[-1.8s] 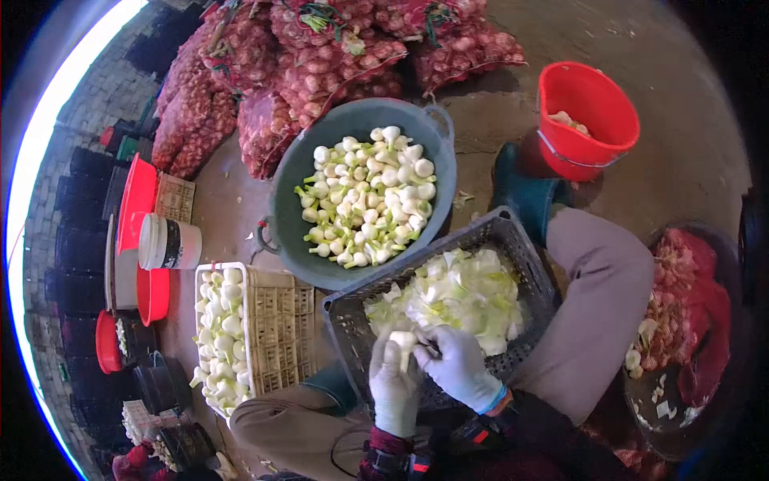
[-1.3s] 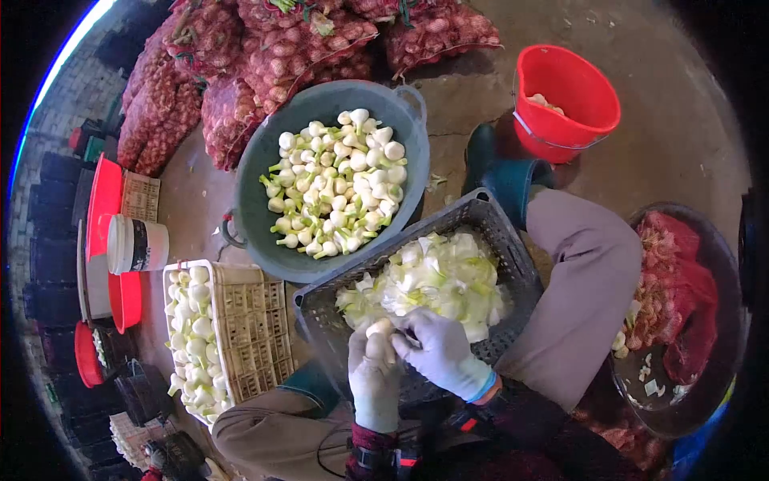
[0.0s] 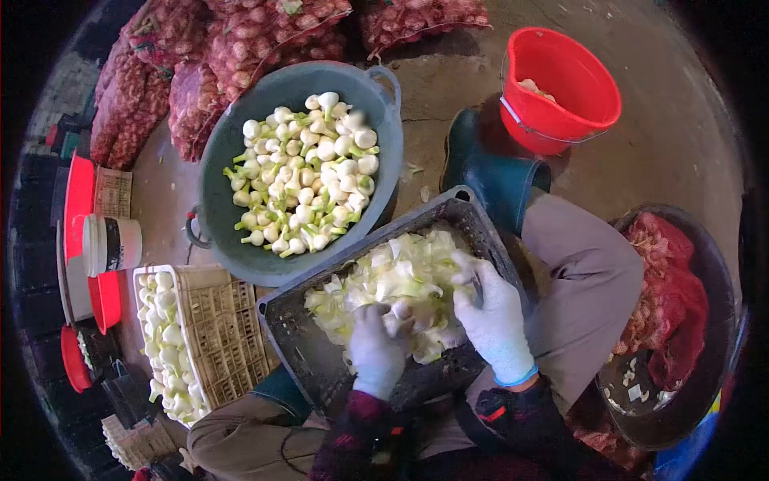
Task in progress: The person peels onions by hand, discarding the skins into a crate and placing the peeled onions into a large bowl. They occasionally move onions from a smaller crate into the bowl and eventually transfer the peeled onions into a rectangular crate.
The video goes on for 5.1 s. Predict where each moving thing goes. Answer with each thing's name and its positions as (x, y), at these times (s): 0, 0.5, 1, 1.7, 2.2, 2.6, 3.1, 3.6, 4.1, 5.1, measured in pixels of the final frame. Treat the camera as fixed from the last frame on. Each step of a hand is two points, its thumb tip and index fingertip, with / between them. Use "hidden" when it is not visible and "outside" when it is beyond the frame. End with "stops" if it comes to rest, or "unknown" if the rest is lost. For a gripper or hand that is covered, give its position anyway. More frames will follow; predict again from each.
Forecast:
white onion bulb: (394, 320) (393, 319) (399, 311) (413, 293) hidden hidden hidden hidden hidden hidden
white onion bulb: hidden hidden hidden hidden hidden hidden (248, 233) (407, 296) (389, 349) (381, 329)
left hand: (398, 319)/(383, 310) (385, 343)/(373, 320) (378, 350)/(371, 338) (398, 314)/(407, 289) (500, 128)/(489, 113) (259, 238)/(255, 227) (247, 245)/(247, 223) (406, 310)/(397, 278) (380, 363)/(373, 327) (373, 346)/(366, 312)
right hand: (463, 290)/(462, 263) (390, 328)/(394, 305) (405, 351)/(407, 334) (420, 306)/(423, 307) (434, 319)/(432, 306) (403, 305)/(406, 306) (375, 323)/(378, 316) (446, 282)/(434, 274) (457, 287)/(460, 274) (398, 329)/(394, 331)

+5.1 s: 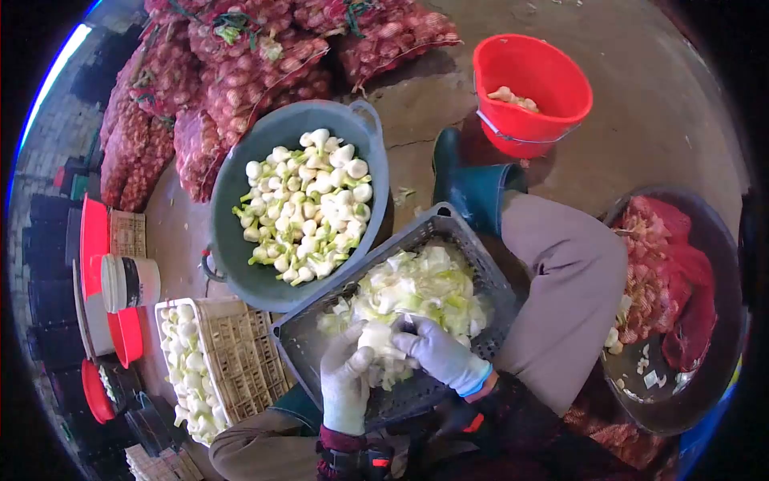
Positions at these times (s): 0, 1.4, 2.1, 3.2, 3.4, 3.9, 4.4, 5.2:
white onion bulb: (376, 338) (431, 145) hidden hidden hidden hidden hidden hidden
white onion bulb: hidden hidden hidden (369, 358) (372, 360) (357, 346) (355, 347) (383, 349)
left hand: (367, 352)/(363, 325) (427, 170)/(421, 146) (345, 212)/(341, 201) (365, 366)/(352, 342) (363, 369)/(351, 339) (361, 359)/(363, 341) (372, 370)/(337, 347) (397, 369)/(367, 350)
right hand: (392, 337)/(389, 339) (389, 328)/(394, 328) (388, 338)/(398, 337) (387, 366)/(388, 334) (382, 356)/(386, 351) (378, 340)/(382, 342) (366, 361)/(380, 349) (378, 330)/(382, 334)

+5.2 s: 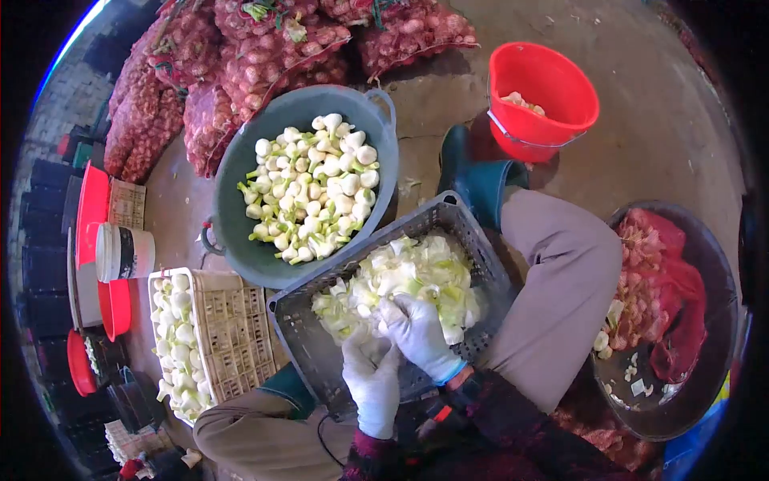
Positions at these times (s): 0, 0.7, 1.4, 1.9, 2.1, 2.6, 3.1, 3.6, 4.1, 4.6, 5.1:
white onion bulb: (382, 327) (393, 333) (472, 121) hidden hidden hidden hidden hidden hidden hidden hidden
white onion bulb: hidden hidden hidden hidden hidden hidden hidden (335, 279) (369, 326) (363, 322) (358, 332)
left hand: (394, 348)/(366, 328) (395, 346)/(392, 328) (474, 136)/(469, 129) (266, 216)/(265, 211) (275, 226)/(275, 219) (264, 229)/(265, 222) (276, 229)/(276, 223) (317, 287)/(321, 273) (386, 344)/(363, 300) (367, 328)/(349, 301) (356, 341)/(350, 314)
right hand: (379, 306)/(382, 312) (390, 315)/(398, 324) (399, 307)/(397, 312) (391, 305)/(398, 301) (387, 304)/(394, 293) (388, 306)/(397, 300) (379, 311)/(384, 296) (372, 301)/(375, 281) (401, 312)/(386, 304) (383, 343)/(378, 310) (381, 334)/(383, 329)

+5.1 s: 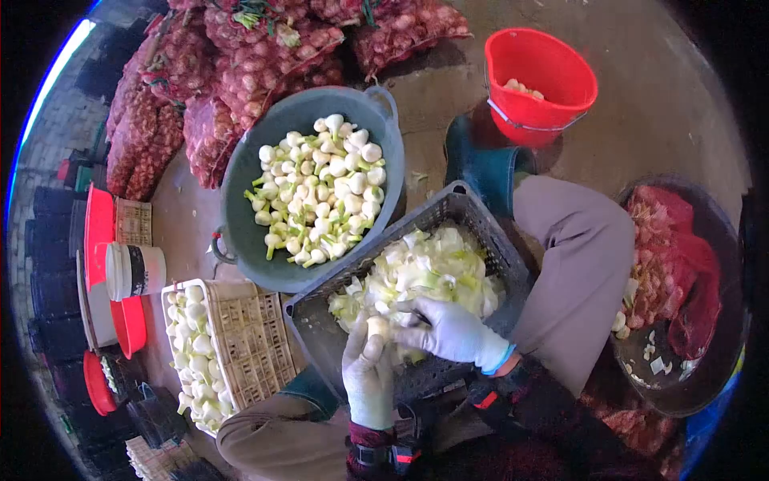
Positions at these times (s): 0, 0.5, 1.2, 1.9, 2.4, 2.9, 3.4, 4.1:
white onion bulb: (379, 328) (383, 332) (371, 335) (394, 312) (371, 320) (394, 310) (407, 301) (534, 88)
left hand: (377, 337)/(369, 311) (386, 334)/(380, 315) (357, 350)/(352, 315) (394, 319)/(387, 299) (374, 328)/(382, 313) (393, 321)/(401, 308) (408, 314)/(416, 309) (547, 115)/(537, 101)
right hand: (401, 328)/(402, 323) (394, 322)/(399, 326) (435, 303)/(444, 290) (408, 302)/(417, 294) (402, 308)/(406, 298) (419, 313)/(420, 298) (439, 294)/(446, 287) (442, 270)/(435, 270)

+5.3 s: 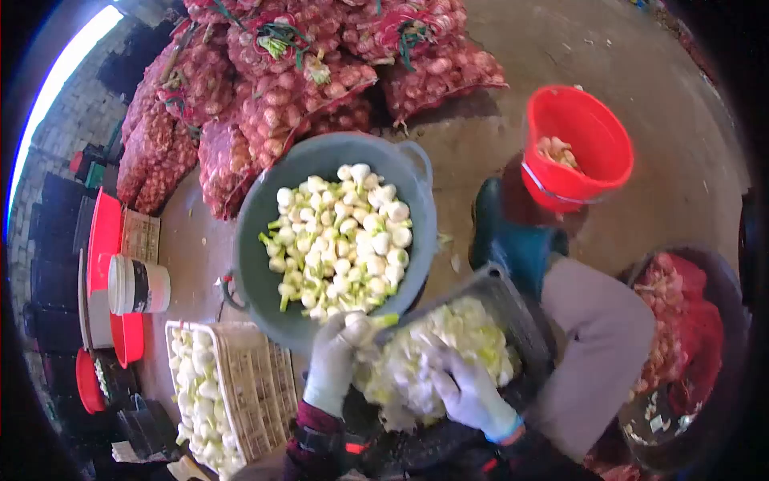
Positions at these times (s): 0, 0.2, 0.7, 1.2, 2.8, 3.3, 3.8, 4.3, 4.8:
white onion bulb with green stem: (359, 325) (395, 398) (412, 419) (417, 394) (309, 400) hidden hidden hidden hidden
left hand: (356, 322)/(362, 316) (394, 391)/(402, 393) (408, 408)/(411, 400) (400, 417)/(389, 397) (301, 421)/(304, 407) (182, 333)/(185, 330) (368, 249)/(359, 243) (335, 278)/(337, 269) (381, 268)/(379, 256)
right hand: (434, 377)/(426, 349) (422, 416)/(415, 388) (440, 419)/(442, 398) (432, 392)/(437, 378) (456, 354)/(463, 339) (452, 350)/(454, 342) (452, 350)/(456, 348) (427, 401)/(428, 395) (425, 378)/(433, 382)

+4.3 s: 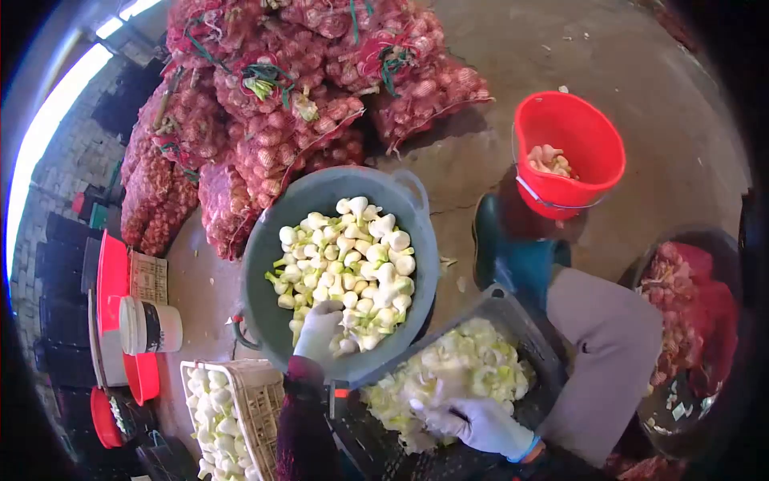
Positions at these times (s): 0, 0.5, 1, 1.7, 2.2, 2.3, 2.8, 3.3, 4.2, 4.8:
white onion bulb with green stem: hidden hidden (383, 395) (422, 437) (419, 422) (422, 419) (411, 428) (400, 435) hidden hidden
left hand: (341, 312)/(342, 302) (385, 297)/(382, 285) (376, 394)/(370, 375) (419, 442)/(414, 426) (423, 435)/(419, 417) (420, 435)/(420, 417) (416, 441)/(403, 425) (398, 450)/(404, 431) (183, 371)/(187, 361) (379, 273)/(377, 263)
right hand: (439, 421)/(440, 415) (435, 400)/(444, 403) (429, 419)/(425, 390) (443, 438)/(444, 423) (431, 427)/(436, 420) (433, 427)/(436, 422) (425, 440)/(435, 430) (466, 378)/(469, 380) (445, 387)/(454, 380) (449, 389)/(451, 384)

